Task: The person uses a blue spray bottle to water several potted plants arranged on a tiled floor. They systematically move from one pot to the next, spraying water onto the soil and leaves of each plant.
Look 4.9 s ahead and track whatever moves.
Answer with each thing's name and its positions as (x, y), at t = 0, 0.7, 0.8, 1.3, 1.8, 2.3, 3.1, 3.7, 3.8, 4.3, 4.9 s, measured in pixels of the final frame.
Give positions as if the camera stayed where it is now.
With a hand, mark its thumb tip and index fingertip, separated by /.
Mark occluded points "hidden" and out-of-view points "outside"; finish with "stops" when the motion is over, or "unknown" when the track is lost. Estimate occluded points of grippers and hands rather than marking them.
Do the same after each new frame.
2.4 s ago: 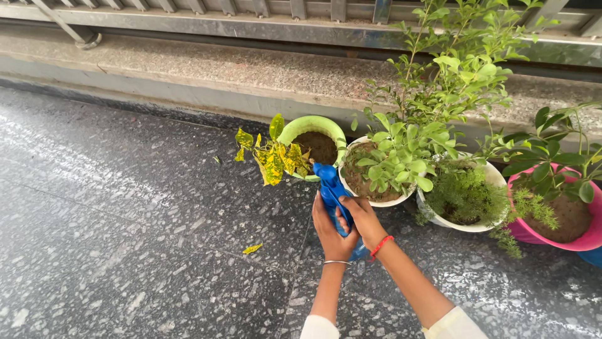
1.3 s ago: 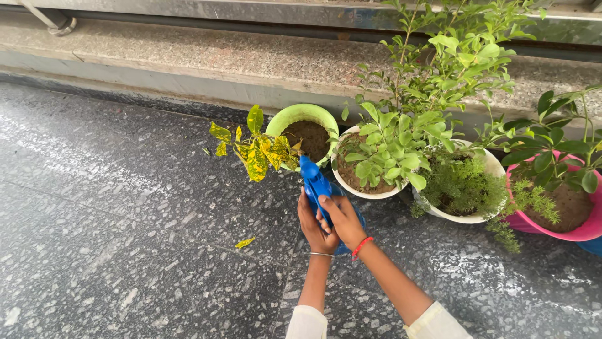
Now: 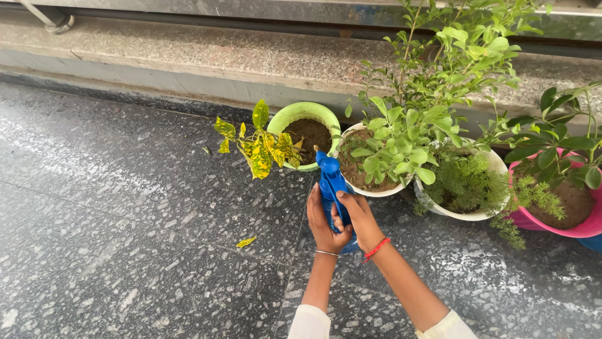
blue pump spray bottle: (336, 203) (345, 204) (354, 210) (433, 254) (452, 260) (449, 257) (443, 251) (452, 259) stops
left hand: (355, 219)/(317, 185) (369, 229)/(327, 191) (379, 238)/(338, 196) (452, 266)/(395, 220) (462, 275)/(420, 220) (461, 271)/(420, 219) (463, 269)/(410, 219) (476, 278)/(426, 230) (476, 277)/(426, 230) (475, 276)/(427, 227) (475, 276)/(421, 226)
right hand: (340, 192)/(337, 212) (359, 199)/(347, 217) (371, 208)/(358, 224) (424, 221)/(423, 250) (452, 227)/(443, 248) (451, 225)/(444, 249) (443, 227)/(436, 248) (458, 237)/(448, 258) (456, 239)/(447, 259) (460, 230)/(448, 255) (457, 230)/(443, 254)

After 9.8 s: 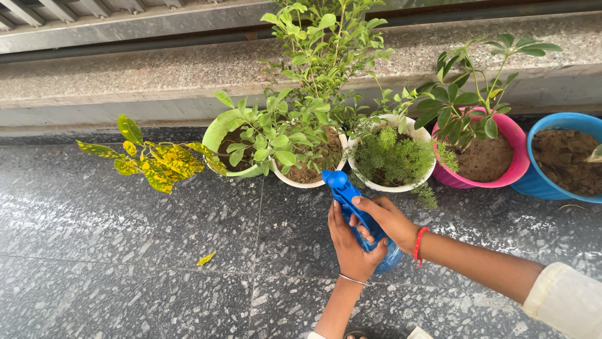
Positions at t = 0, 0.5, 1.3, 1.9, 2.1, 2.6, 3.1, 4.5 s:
blue pump spray bottle: (366, 223) (370, 226) (500, 236) (482, 240) (474, 234) (461, 222) stops
left hand: (389, 237)/(335, 202) (396, 246)/(341, 206) (464, 240)/(503, 211) (505, 249)/(567, 229) (478, 237)/(531, 216) (469, 229)/(526, 210) (467, 226)/(522, 199) (486, 222)/(539, 197)
right hand: (357, 200)/(357, 227) (366, 209)/(363, 232) (503, 184)/(491, 214) (489, 212)/(482, 216) (468, 199)/(464, 198) (468, 192)/(462, 182) (465, 193)/(457, 182) (483, 194)/(472, 181)

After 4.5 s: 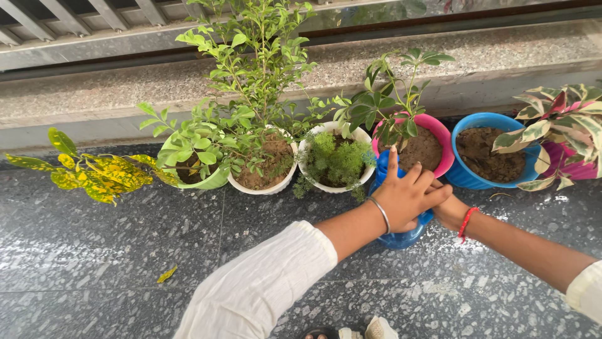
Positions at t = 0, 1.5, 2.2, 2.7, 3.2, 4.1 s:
left hand: (414, 216)/(451, 189) (406, 216)/(439, 183) (405, 205)/(437, 177) (415, 212)/(451, 186) (425, 218)/(454, 192) (422, 217)/(437, 188)
right hand: (417, 191)/(409, 181) (411, 185)/(404, 194) (407, 183)/(398, 191) (420, 184)/(412, 195) (425, 188)/(417, 204) (430, 191)/(422, 205)

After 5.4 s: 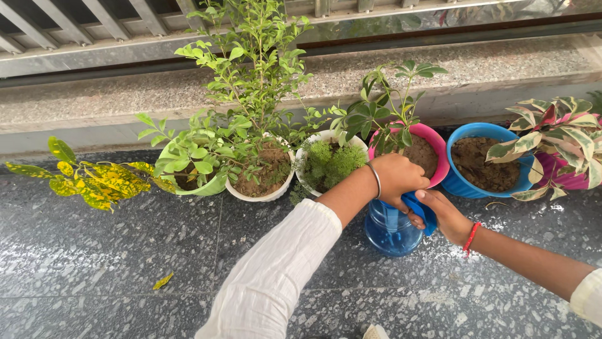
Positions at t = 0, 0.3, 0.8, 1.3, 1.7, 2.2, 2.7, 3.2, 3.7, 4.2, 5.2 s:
left hand: (402, 212)/(417, 186) (401, 211)/(412, 187) (401, 212)/(412, 187) (402, 213)/(414, 189) (405, 213)/(416, 189) (404, 214)/(416, 189) (401, 213)/(412, 186) (442, 192)/(437, 162) (457, 209)/(433, 193) (438, 207)/(412, 199) (441, 202)/(412, 191)
right hand: (419, 191)/(410, 210) (414, 197)/(409, 210) (416, 193)/(408, 208) (417, 192)/(411, 211) (416, 197)/(413, 212) (419, 193)/(412, 211) (415, 196)/(412, 211) (420, 209)/(417, 225) (427, 204)/(418, 218) (412, 207)/(406, 220) (415, 206)/(407, 213)

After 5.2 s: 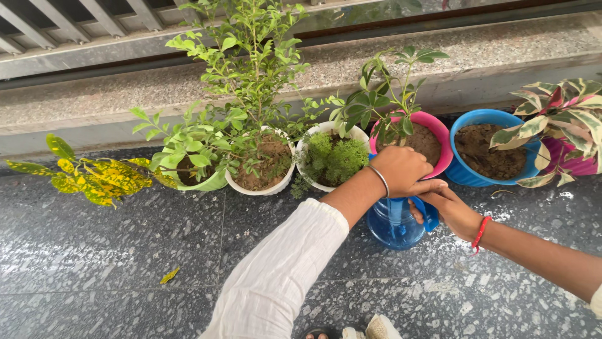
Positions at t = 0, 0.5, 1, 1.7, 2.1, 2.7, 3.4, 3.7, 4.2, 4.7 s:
blue pump spray bottle: (398, 212) (406, 214) (455, 218) (486, 215) (479, 201) (460, 196) (466, 198) (484, 206) (481, 212) (472, 208)
left hand: (443, 189)/(414, 179) (435, 169)/(415, 161) (417, 150)/(401, 146) (410, 122)/(394, 126) (423, 113)/(400, 132) (454, 118)/(434, 128) (478, 77)/(467, 77) (475, 56)/(462, 60) (480, 113)/(439, 129) (476, 107)/(450, 124)
right hand: (417, 193)/(409, 201) (428, 183)/(422, 203) (476, 185)/(463, 208) (464, 143)/(470, 179) (481, 128)/(480, 155) (461, 139)/(455, 155) (472, 141)/(465, 163) (470, 147)/(469, 169) (471, 151)/(470, 170) (464, 143)/(460, 161)

